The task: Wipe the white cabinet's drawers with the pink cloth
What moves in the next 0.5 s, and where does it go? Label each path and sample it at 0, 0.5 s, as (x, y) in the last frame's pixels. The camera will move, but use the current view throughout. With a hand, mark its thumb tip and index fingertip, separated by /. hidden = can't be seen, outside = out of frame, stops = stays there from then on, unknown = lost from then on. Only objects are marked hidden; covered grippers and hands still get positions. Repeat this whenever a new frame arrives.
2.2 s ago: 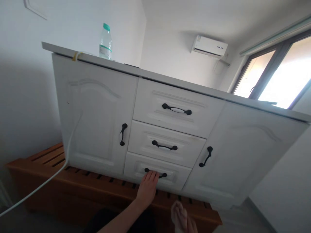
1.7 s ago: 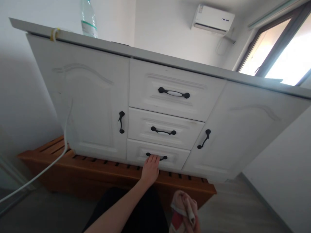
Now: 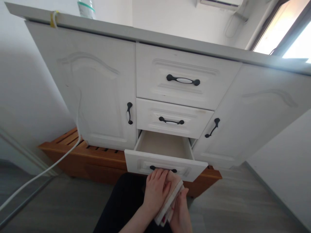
pink cloth: (170, 195) (197, 196)
white drawer with black handle: (164, 168) (163, 176)
left hand: (166, 182)/(169, 172) (167, 189)/(170, 184)
right hand: (183, 188)/(168, 182) (201, 189)/(200, 188)

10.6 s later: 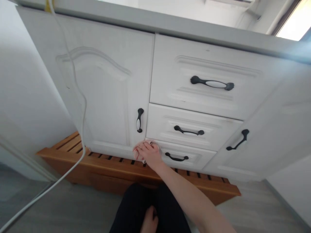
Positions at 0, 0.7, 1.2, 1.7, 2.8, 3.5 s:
pink cloth: (142, 151) (203, 170) (157, 145) hidden hidden outside
left hand: (152, 218)/(156, 213) (153, 214)/(157, 215) (153, 212)/(158, 213) (152, 211)/(156, 212) (164, 221)/(166, 209) outside
right hand: (140, 152)/(136, 149) (209, 172)/(199, 166) (158, 149)/(154, 141) unknown

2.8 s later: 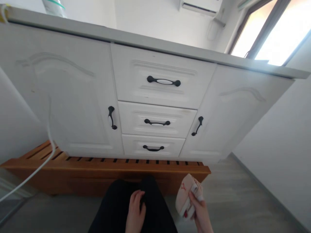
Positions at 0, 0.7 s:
left hand: (142, 204)/(145, 195) (178, 215)/(181, 202)

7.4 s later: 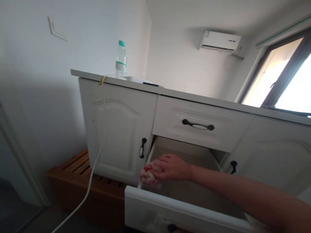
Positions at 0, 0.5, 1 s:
pink cloth: (151, 177) (163, 143) (201, 163)
right hand: (158, 175)/(153, 170) (170, 143)/(163, 142) (208, 161)/(204, 162)

